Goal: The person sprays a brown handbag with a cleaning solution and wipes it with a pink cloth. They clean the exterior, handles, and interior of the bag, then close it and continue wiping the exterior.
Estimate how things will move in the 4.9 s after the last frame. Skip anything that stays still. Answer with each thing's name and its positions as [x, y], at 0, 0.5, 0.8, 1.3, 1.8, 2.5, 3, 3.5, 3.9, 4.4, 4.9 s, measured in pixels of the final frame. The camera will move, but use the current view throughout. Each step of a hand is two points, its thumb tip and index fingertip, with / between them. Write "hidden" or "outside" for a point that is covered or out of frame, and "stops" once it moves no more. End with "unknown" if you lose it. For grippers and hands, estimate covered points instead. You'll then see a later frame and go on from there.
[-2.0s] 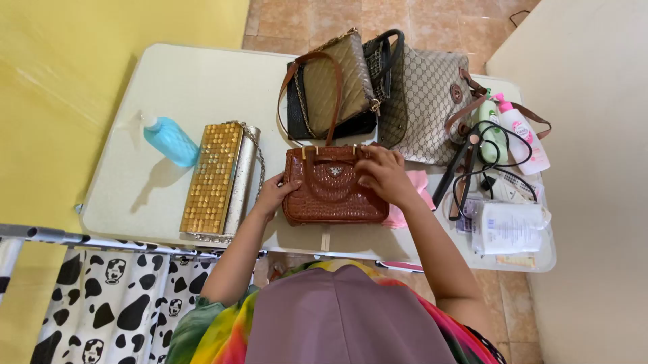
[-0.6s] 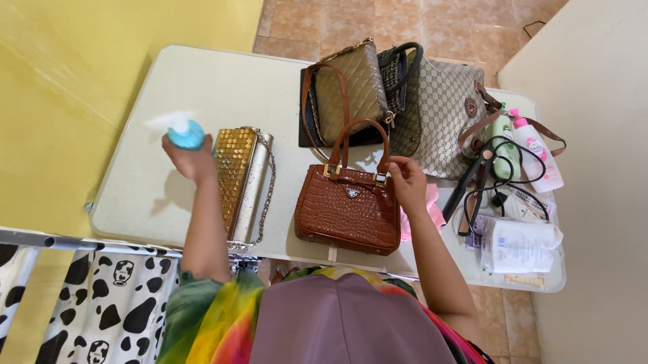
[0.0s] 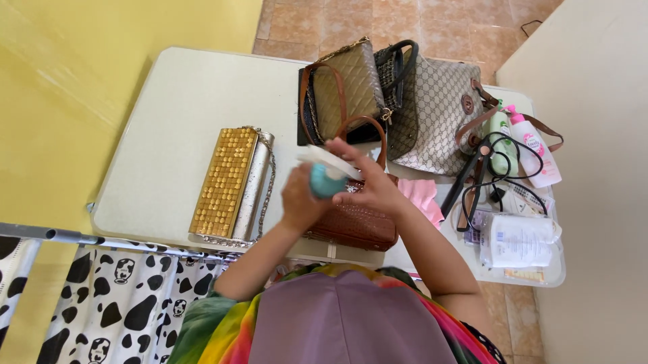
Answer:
brown crocodile-pattern handbag: [356, 214] [356, 214] [356, 214] [356, 214] [356, 214] [356, 214] [356, 214] [356, 214] [352, 195] [359, 200] [351, 201]
blue spray bottle: [326, 179] [448, 235] [456, 240] [459, 229] [477, 244] [338, 175] [278, 98] [283, 97] [281, 103] stops
pink cloth: [420, 199] [420, 199] [420, 199] [420, 199] [420, 199] [420, 199] [420, 199] [421, 187] [402, 191] [332, 199] [384, 203]
left hand: [343, 198]/[316, 168] [332, 243]/[310, 184] [328, 234]/[308, 189] [330, 233]/[308, 192] [330, 235]/[307, 192] [349, 190]/[327, 156] [299, 112]/[264, 87] [298, 111]/[261, 90] [343, 239]/[305, 180] [336, 236]/[287, 187] [340, 239]/[290, 184]
right hand: [329, 203]/[333, 138] [410, 215]/[396, 207] [425, 225]/[408, 219] [434, 200]/[422, 192] [446, 218]/[430, 214] [329, 166]/[344, 127] [413, 190]/[418, 180] [401, 211]/[403, 189] [403, 212]/[403, 200] [309, 222]/[302, 203] [368, 224]/[359, 216]

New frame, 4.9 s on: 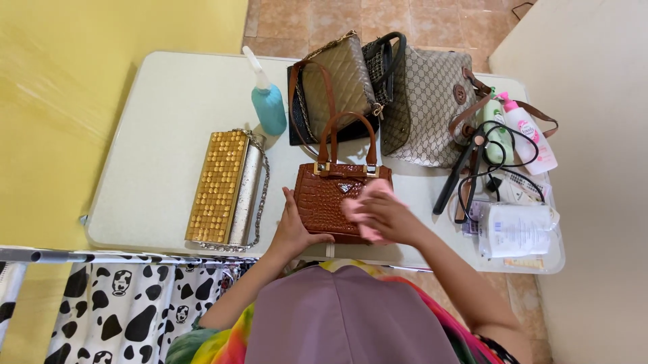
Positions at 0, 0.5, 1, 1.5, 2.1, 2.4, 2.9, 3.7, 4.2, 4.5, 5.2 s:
brown crocodile-pattern handbag: [341, 202] [339, 201] [339, 202] [339, 197] [343, 198] [353, 176] [348, 175] [357, 176] [357, 173] [353, 176] [351, 173]
pink cloth: [369, 208] [326, 205] [372, 204] [377, 185] [385, 191] [353, 196] [365, 196] [355, 194] [329, 194] [335, 189] [345, 184]
left hand: [335, 240]/[282, 187] [327, 236]/[282, 190] [319, 167]/[307, 151] [309, 156]/[307, 160] [318, 161]/[313, 162] [325, 148]/[318, 146] [352, 138]/[340, 98] [359, 166]/[360, 118] [358, 157]/[358, 114] [353, 158]/[357, 118] [351, 151]/[355, 114]
right hand: [362, 223]/[353, 215] [332, 220]/[318, 207] [365, 214]/[366, 194] [365, 193]/[364, 185] [370, 206]/[368, 191] [329, 193]/[342, 184] [342, 213]/[343, 199] [338, 210]/[334, 204] [309, 213]/[308, 207] [318, 211]/[317, 199] [328, 204]/[322, 190]

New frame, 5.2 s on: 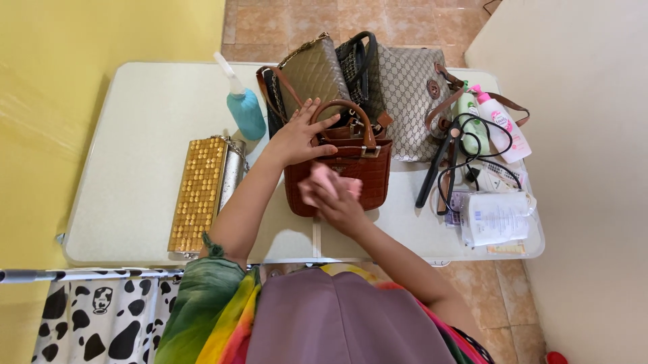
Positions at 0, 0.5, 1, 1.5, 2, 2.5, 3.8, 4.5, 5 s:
brown crocodile-pattern handbag: [338, 175] [339, 172] [336, 175] [339, 171] [334, 188] [332, 193] [338, 193] [333, 195] [331, 192]
pink cloth: [329, 186] [337, 188] [373, 176] [345, 170] [355, 187] [362, 205] [373, 172] [353, 203] [365, 195]
left hand: [337, 153]/[339, 116] [338, 147]/[337, 115] [338, 142]/[339, 108] [335, 133]/[334, 109] [325, 146]/[326, 133] [345, 231]/[311, 181] [343, 229]/[315, 184] [343, 233]/[310, 175] [337, 231]/[298, 183]
right hand: [316, 207]/[310, 193] [322, 199]/[318, 192] [360, 192]/[357, 179] [335, 186]/[326, 176] [345, 201]/[341, 190] [361, 217]/[356, 206] [371, 171]/[388, 160] [347, 215]/[341, 196] [363, 204]/[350, 192]

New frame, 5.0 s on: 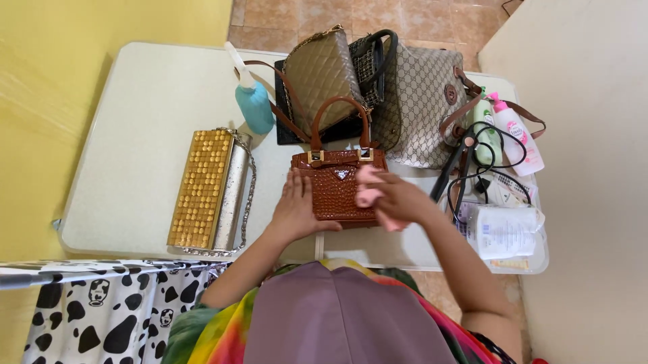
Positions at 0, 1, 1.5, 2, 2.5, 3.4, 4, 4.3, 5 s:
pink cloth: [374, 194] [383, 193] [350, 190] [370, 167] [349, 172] [374, 185] [382, 215] [370, 188] [386, 204]
left hand: [344, 228]/[306, 178] [338, 223]/[293, 174] [336, 226]/[295, 177] stops
right hand: [372, 203]/[359, 190] [378, 200]/[371, 191] [340, 196]/[330, 190] [350, 174]/[348, 161] [342, 168]/[337, 165] [371, 178]/[368, 173] [379, 220]/[375, 197] [359, 177]/[370, 150] [382, 208]/[372, 185]

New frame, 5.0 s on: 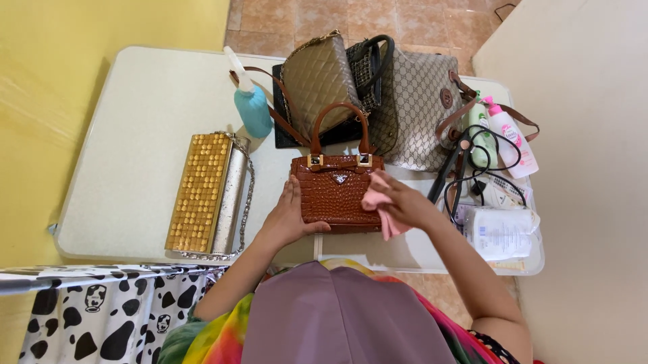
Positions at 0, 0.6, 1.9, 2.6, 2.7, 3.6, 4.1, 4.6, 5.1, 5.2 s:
pink cloth: [383, 204] [377, 206] [311, 192] [333, 195] [316, 193] [314, 208] [382, 209] [314, 184] [299, 184] [308, 201]
left hand: [332, 230]/[295, 181] [331, 229]/[295, 181] [330, 229]/[294, 182] [331, 232]/[293, 179] [331, 232]/[291, 179] [323, 232]/[284, 177] [330, 234]/[284, 175] [328, 229]/[275, 175] stops
right hand: [379, 208]/[368, 186] [369, 200]/[372, 180] [319, 208]/[303, 190] [335, 209]/[319, 198] [319, 211]/[302, 196] [318, 223]/[298, 219] [388, 222]/[375, 214] [316, 193]/[293, 189] [319, 190]/[296, 187] [328, 204]/[304, 204]

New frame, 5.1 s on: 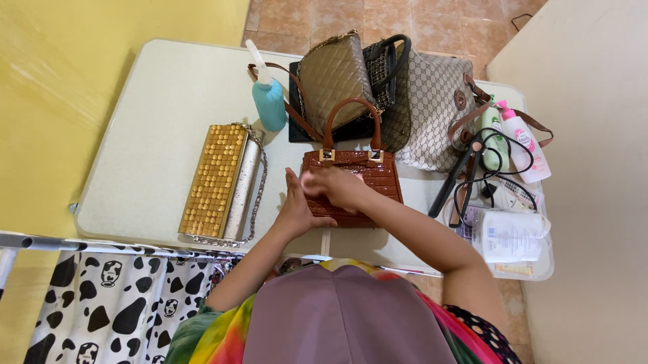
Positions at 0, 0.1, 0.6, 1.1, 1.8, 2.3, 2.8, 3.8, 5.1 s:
pink cloth: [311, 182] [319, 199] [332, 161] [382, 159] [329, 163] [385, 186] [375, 183] [386, 157] [385, 201]
left hand: [339, 230]/[289, 172] [338, 229]/[288, 171] [333, 225]/[294, 174] [339, 226]/[300, 177] stops
right hand: [330, 189]/[308, 184] [338, 203]/[314, 202] [317, 179]/[296, 175] [377, 167]/[361, 157] [322, 173]/[303, 164] [392, 198]/[381, 186] [382, 193]/[372, 181] [384, 171]/[382, 157] [395, 202]/[376, 196]

